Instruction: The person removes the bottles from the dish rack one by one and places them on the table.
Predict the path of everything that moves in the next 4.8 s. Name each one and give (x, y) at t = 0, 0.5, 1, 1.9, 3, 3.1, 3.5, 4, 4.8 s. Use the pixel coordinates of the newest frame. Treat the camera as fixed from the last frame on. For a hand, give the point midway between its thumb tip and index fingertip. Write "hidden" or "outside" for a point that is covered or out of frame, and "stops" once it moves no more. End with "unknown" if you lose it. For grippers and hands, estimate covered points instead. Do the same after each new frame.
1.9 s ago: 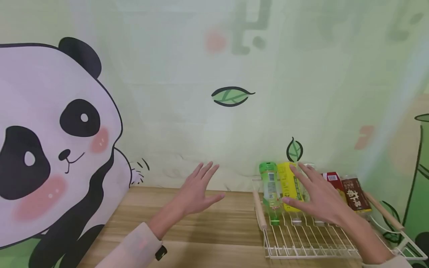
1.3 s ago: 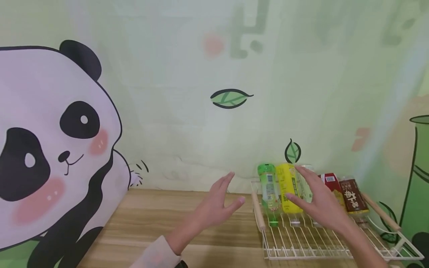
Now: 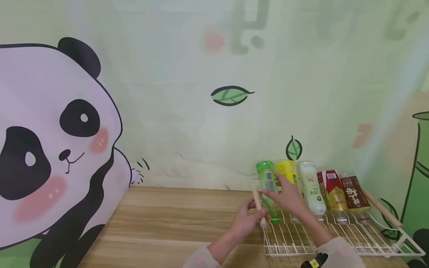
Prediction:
green bottle with green cap: (269, 189) (267, 189) (268, 189) (269, 189) (255, 189) (250, 193) (240, 201) (235, 198) (227, 191)
left hand: (256, 198) (256, 199) (257, 199) (256, 199) (238, 180) (237, 183) (229, 195) (225, 194) (219, 188)
right hand: (263, 177) (262, 181) (264, 184) (264, 185) (254, 188) (249, 192) (237, 196) (235, 194) (238, 188)

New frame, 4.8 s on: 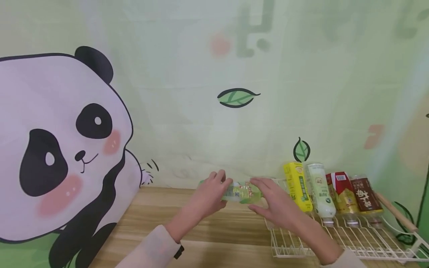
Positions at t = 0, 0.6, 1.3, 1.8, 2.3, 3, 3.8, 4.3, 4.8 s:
green bottle with green cap: (233, 191) (203, 172) (161, 172) (150, 185) (148, 188) stops
yellow-label bottle: (298, 190) (298, 190) (298, 190) (298, 190) (293, 189) (294, 189) (290, 189) (264, 182) (233, 200)
left hand: (225, 188) (197, 173) (161, 171) (152, 183) (151, 187) (152, 188) (160, 198) (200, 184) (237, 183)
right hand: (244, 189) (276, 173) (290, 175) (292, 180) (291, 184) (291, 187) (289, 187) (275, 179) (253, 189)

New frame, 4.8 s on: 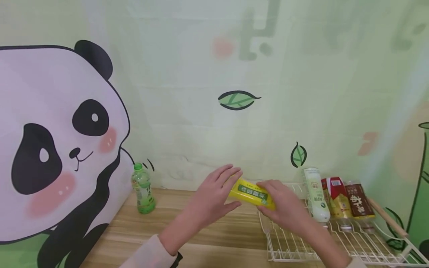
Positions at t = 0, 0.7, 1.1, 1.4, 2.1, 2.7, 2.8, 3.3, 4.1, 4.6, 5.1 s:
yellow-label bottle: (252, 195) (249, 202) (249, 202) (240, 199) (194, 175) (170, 179) (168, 180) (166, 186) (163, 191) stops
left hand: (236, 185) (242, 195) (240, 195) (233, 194) (191, 176) (170, 176) (169, 177) (166, 183) (165, 189) (161, 189) (161, 190)
right hand: (252, 192) (246, 196) (245, 197) (245, 195) (283, 178) (301, 180) (303, 181) (306, 188) (308, 192) stops

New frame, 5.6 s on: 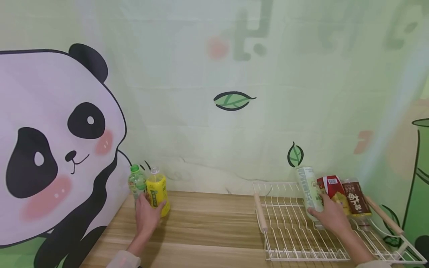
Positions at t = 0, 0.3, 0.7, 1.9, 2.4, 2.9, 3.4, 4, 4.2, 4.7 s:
white and pale green bottle: (310, 196) (310, 195) (310, 188) (260, 188) (247, 196) (241, 204) (240, 206) (240, 207) stops
left hand: (158, 193) (156, 196) (167, 195) (238, 182) (232, 191) (230, 196) (233, 201) (232, 202) (232, 203) (234, 206)
right hand: (304, 196) (304, 197) (302, 190) (263, 188) (250, 195) (242, 200) (241, 202) stops

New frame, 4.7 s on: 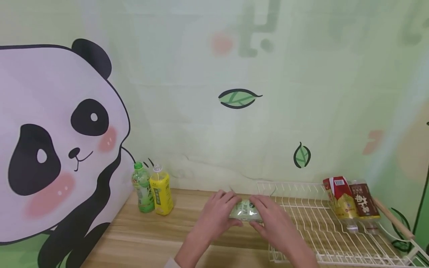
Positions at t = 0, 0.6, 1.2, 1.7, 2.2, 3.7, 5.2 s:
white and pale green bottle: (244, 211) (243, 213) (226, 194) (190, 185) (179, 190) (179, 193) (179, 195)
red and gold label bottle: (344, 203) (344, 203) (344, 203) (344, 203) (344, 203) (343, 202) (311, 195)
left hand: (238, 206) (236, 208) (219, 192) (190, 181) (180, 186) (177, 195) (234, 189)
right hand: (244, 204) (243, 208) (257, 191) (283, 178) (305, 176) (330, 192) (295, 186)

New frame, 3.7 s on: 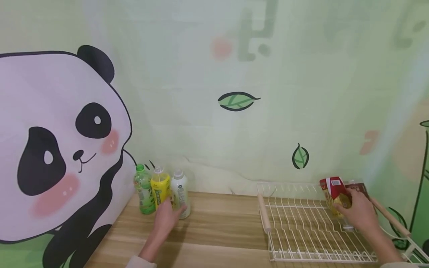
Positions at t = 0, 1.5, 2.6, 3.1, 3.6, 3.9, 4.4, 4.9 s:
red and gold label bottle: (338, 199) (305, 189) (258, 208) (255, 209) (253, 212) (250, 209) (234, 195) (212, 187)
left hand: (178, 196) (233, 189) (248, 198) (247, 200) (244, 203) (241, 199) (228, 190) (210, 183)
right hand: (328, 192) (294, 186) (252, 200) (248, 201) (246, 204) (250, 200) (273, 186) (301, 182)

